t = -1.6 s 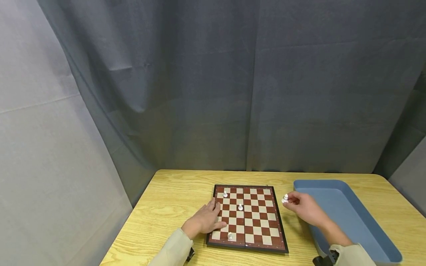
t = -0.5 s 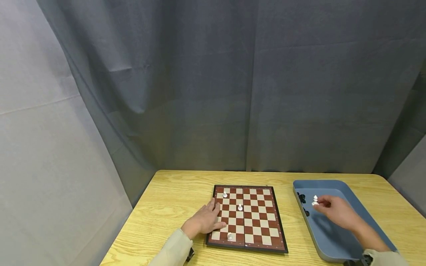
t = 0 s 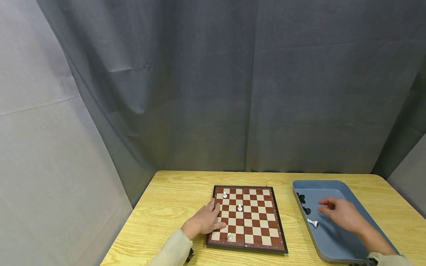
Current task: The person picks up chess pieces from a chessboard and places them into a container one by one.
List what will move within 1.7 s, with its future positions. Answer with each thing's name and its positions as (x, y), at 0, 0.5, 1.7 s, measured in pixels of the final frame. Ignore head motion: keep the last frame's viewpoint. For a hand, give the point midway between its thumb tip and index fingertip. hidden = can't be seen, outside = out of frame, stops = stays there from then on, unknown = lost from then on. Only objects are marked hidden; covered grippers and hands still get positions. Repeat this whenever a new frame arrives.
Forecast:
right hand: (320, 204) (309, 201) (270, 200)

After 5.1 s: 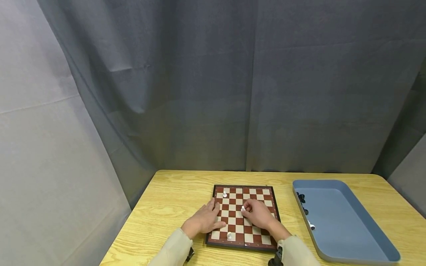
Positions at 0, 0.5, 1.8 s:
small white chess piece: (243, 209) (250, 209) (283, 199)
right hand: (247, 208) (253, 208) (285, 200)

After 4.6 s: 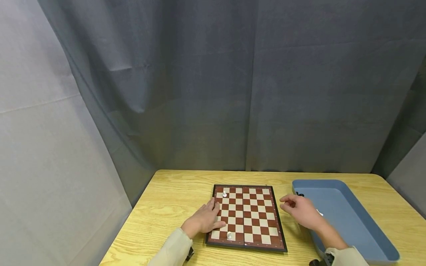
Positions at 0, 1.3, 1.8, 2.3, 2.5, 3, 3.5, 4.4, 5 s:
stout white chess piece: (229, 235) (229, 235) (229, 235) (229, 235) (229, 236) (229, 236) (229, 236) (248, 225) (265, 215)
right hand: (283, 202) (243, 226) (236, 232) (233, 234) (233, 234) (232, 234) (233, 234) (251, 224) (266, 214)

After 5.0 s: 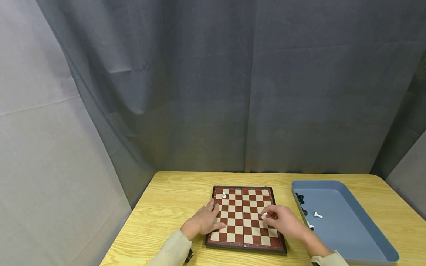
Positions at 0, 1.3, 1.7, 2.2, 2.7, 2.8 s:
stout white chess piece: (264, 216) (307, 202) (316, 204) (311, 219) stops
right hand: (266, 215) (307, 204) (316, 205) (323, 204) (308, 203) (305, 202)

